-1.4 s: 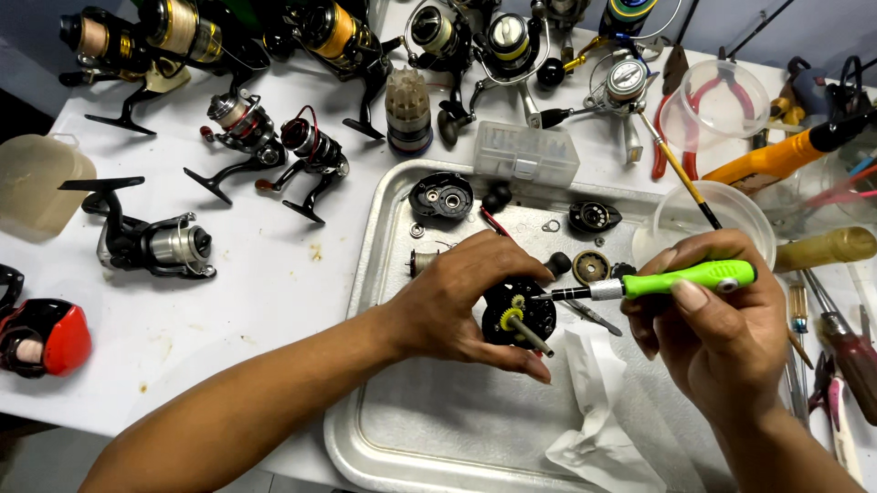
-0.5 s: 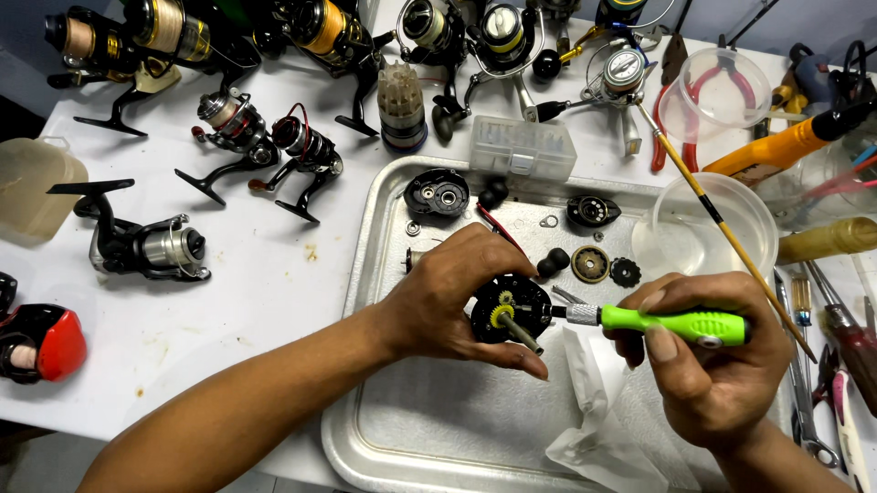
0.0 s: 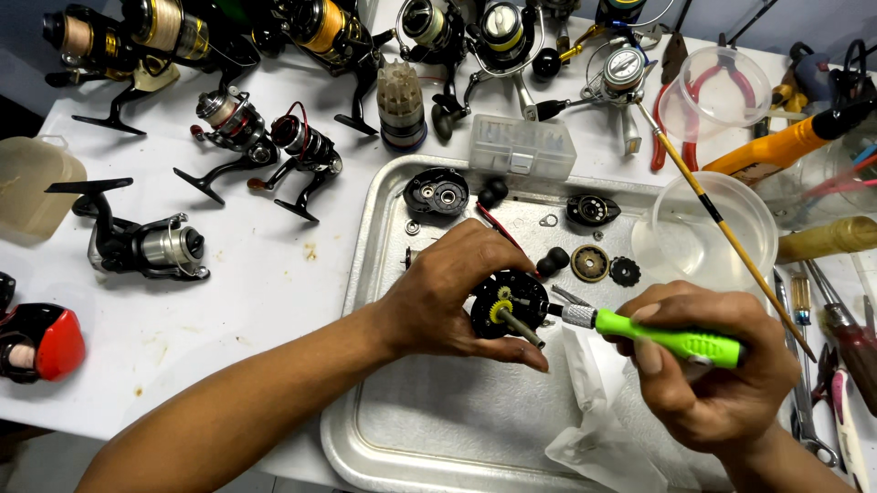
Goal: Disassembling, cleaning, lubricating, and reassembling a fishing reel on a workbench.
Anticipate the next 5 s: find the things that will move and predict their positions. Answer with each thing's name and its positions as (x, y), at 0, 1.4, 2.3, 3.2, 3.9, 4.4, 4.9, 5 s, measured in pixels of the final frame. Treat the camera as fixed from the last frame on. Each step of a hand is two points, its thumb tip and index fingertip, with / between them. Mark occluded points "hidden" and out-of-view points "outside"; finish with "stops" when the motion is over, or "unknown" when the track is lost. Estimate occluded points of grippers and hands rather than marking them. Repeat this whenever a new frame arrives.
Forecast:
green-handled precision screwdriver: (625, 327) (618, 321) (617, 322) (610, 315) (654, 295) (621, 341) (639, 335) (638, 332)
black reel frame with yellow gear and shaft: (508, 307) (492, 276) (498, 297) (489, 286) (517, 328) (528, 330) (535, 317) (536, 318)
left hand: (542, 368)/(531, 274) (509, 287)/(521, 291) (547, 340)/(491, 281) (539, 353)/(503, 242) (545, 371)/(543, 302) (561, 382)/(552, 294) (552, 356)/(544, 262) (550, 358)/(548, 267)
right hand: (650, 339)/(661, 318) (625, 344)/(606, 307) (624, 339)/(605, 312) (619, 322)/(604, 316) (601, 324)/(635, 323) (560, 353)/(554, 321) (575, 342)/(574, 305) (574, 339)/(574, 305)

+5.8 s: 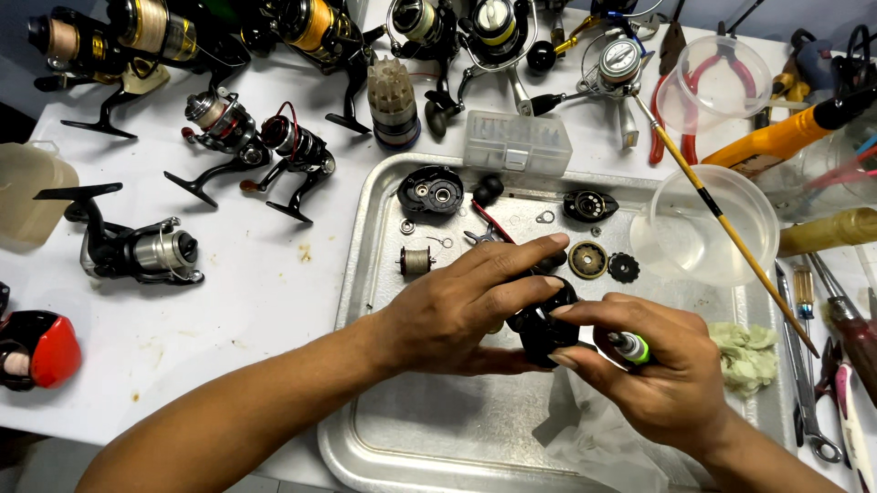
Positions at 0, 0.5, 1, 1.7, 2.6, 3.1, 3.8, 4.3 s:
green-handled precision screwdriver: (634, 349) (647, 348) (643, 350) (637, 342) (650, 327) (651, 322) (637, 306) (650, 325)
black reel frame with yellow gear and shaft: (544, 323) (539, 326) (536, 333) (529, 334) (542, 328) (543, 328) (538, 311) (529, 297)
left hand: (552, 364)/(554, 286) (545, 382)/(542, 291) (538, 403)/(541, 293) (518, 405)/(535, 291) (509, 388)/(547, 275) (518, 392)/(547, 269) (537, 389)/(535, 273) (541, 361)/(517, 257)
right hand: (559, 359)/(562, 318) (575, 353)/(570, 310) (577, 350)/(566, 311) (578, 336)/(558, 313) (591, 331)/(577, 307) (595, 325)/(578, 302) (587, 307)/(568, 283) (580, 325)/(579, 309)

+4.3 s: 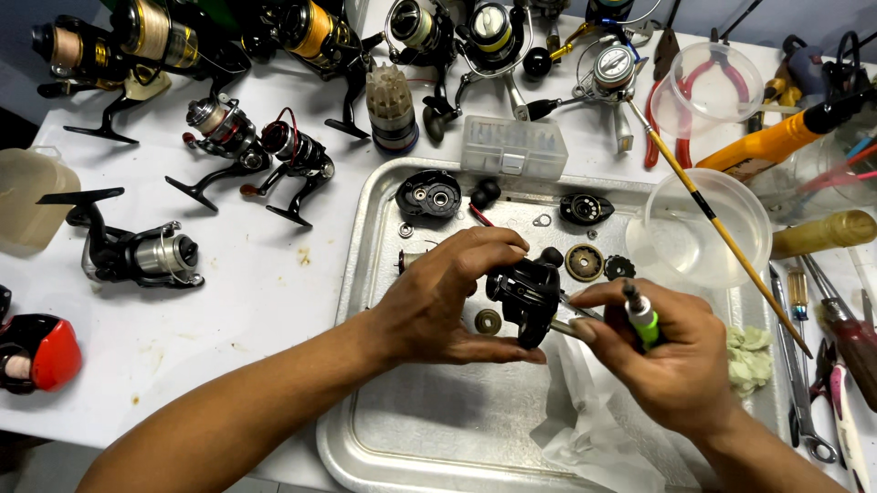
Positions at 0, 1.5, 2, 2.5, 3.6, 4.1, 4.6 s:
green-handled precision screwdriver: (645, 325) (623, 360) (635, 341) (640, 321) (649, 293) (642, 291) (636, 296)
black reel frame with yellow gear and shaft: (526, 297) (531, 294) (529, 294) (525, 293) (502, 237) (497, 230) (533, 279)
left hand: (538, 361)/(513, 257) (538, 362)/(515, 255) (539, 368)/(526, 251) (537, 368)/(526, 254) (478, 217)/(497, 222) (457, 193)/(527, 235) (516, 248)/(530, 271)
right hand: (576, 325)/(575, 310) (561, 323)/(570, 305) (566, 326)/(572, 308) (567, 314)/(572, 311) (610, 276)/(585, 278) (598, 280)/(581, 277) (576, 303)/(584, 255)

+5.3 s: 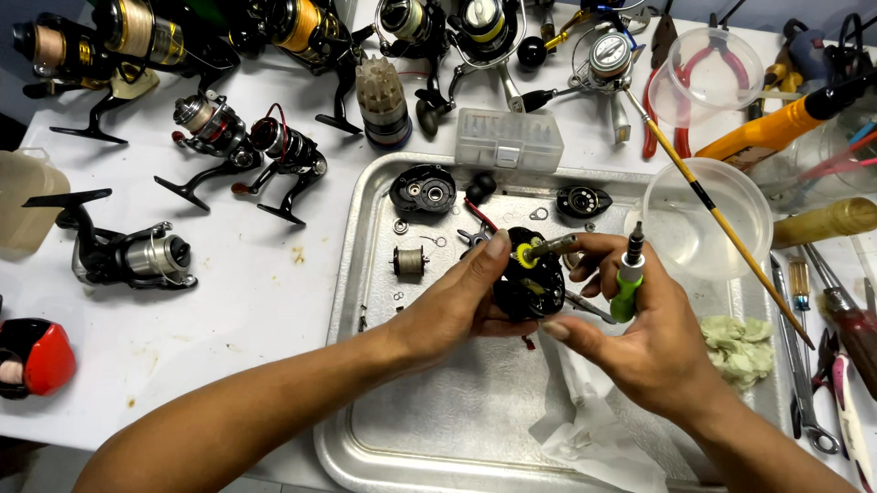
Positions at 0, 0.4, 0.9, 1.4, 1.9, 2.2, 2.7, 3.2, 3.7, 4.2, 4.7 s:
green-handled precision screwdriver: (628, 285) (620, 289) (663, 252) (663, 252) (664, 247) (657, 247) (655, 245) (639, 247) (618, 251) (613, 251) (619, 263)
black reel frame with yellow gear and shaft: (528, 275) (542, 280) (601, 272) (621, 283) (623, 275) (619, 278) (624, 291) (623, 299) (606, 302) (597, 299) (590, 304)
small round metal bushing: hidden hidden hidden (524, 285) (523, 290) (522, 289) (519, 287) (519, 288) (512, 272) (519, 267) (521, 279)
left hand: (499, 236)/(546, 257) (523, 271)/(534, 268) (499, 243)/(526, 266) (481, 265)/(512, 229) (519, 305)/(518, 222) (519, 292)/(511, 218) (512, 291)/(512, 220) (516, 288)/(512, 222) (514, 284)/(506, 215) (515, 282)/(524, 250) (514, 288)/(520, 255)
right hand: (553, 321)/(576, 244) (541, 320)/(566, 258) (655, 265)/(610, 233) (680, 261)/(586, 246) (676, 252)/(593, 240) (671, 251)/(590, 244) (678, 268)/(592, 252) (671, 271)/(587, 259) (644, 271)/(570, 260) (633, 265)/(562, 268) (630, 281)/(573, 270)

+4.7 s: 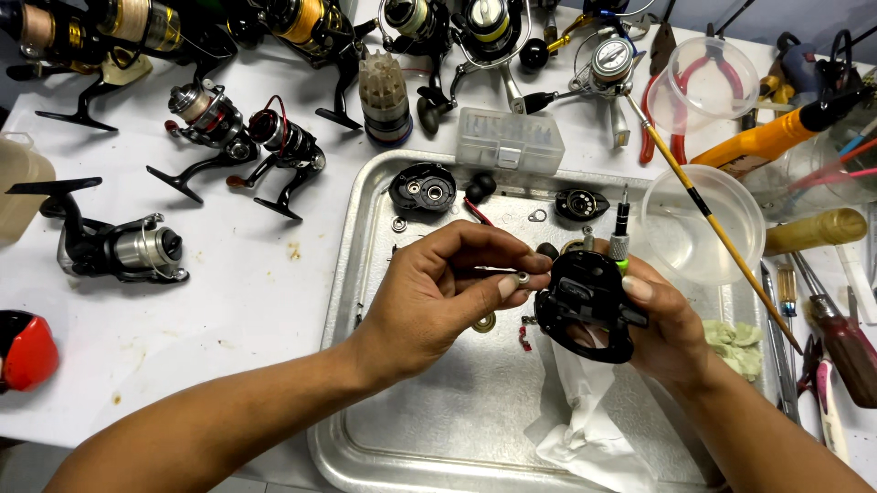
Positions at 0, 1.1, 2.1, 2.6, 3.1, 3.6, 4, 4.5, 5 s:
green-handled precision screwdriver: (617, 264) (635, 265) (652, 254) (645, 271) (658, 280) (669, 291) (667, 281) (643, 292) (641, 301)
black reel frame with yellow gear and shaft: (586, 304) (593, 302) (599, 282) (580, 270) (563, 259) (553, 260) (538, 254) (522, 268) (520, 282)
left hand: (515, 287)/(521, 254) (418, 343)/(444, 327) (537, 241)/(567, 218) (579, 286)/(577, 220) (567, 302)/(572, 203) (557, 305)/(577, 220) (528, 279)/(556, 207) (515, 257)/(564, 230) (512, 258)/(573, 252)
right hand: (627, 283)/(570, 271) (637, 286)/(618, 281) (639, 274)/(631, 268) (582, 288)/(623, 285) (593, 306)/(638, 288) (652, 299)/(660, 263) (646, 293)/(639, 256) (622, 300)/(620, 269) (618, 311)/(612, 273)

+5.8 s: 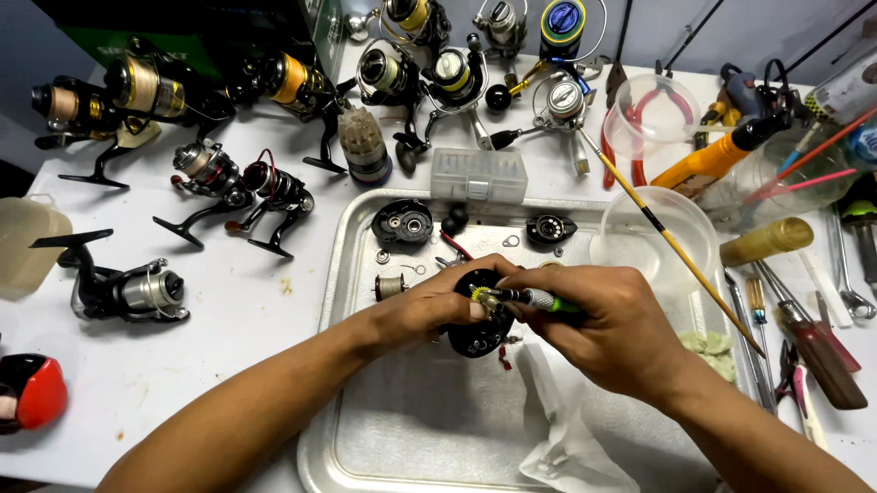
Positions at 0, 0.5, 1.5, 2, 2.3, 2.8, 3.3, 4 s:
green-handled precision screwdriver: (555, 304) (587, 280) (597, 311) (588, 318) (576, 313) (574, 310) (577, 302) (579, 295)
black reel frame with yellow gear and shaft: (480, 314) (487, 307) (478, 294) (478, 293) (471, 285) (468, 279) stops
left hand: (484, 312)/(522, 293) (480, 318)/(527, 276) (499, 337)/(524, 276) (508, 334)/(524, 277) (491, 311)/(508, 272) (489, 301)/(507, 267) stops
right hand: (521, 314)/(507, 279) (566, 296)/(569, 254) (585, 328)/(569, 296) (581, 333)/(563, 298) (559, 327)/(548, 289) (566, 324)/(548, 279) (587, 317)/(595, 264) (609, 309)/(608, 261)

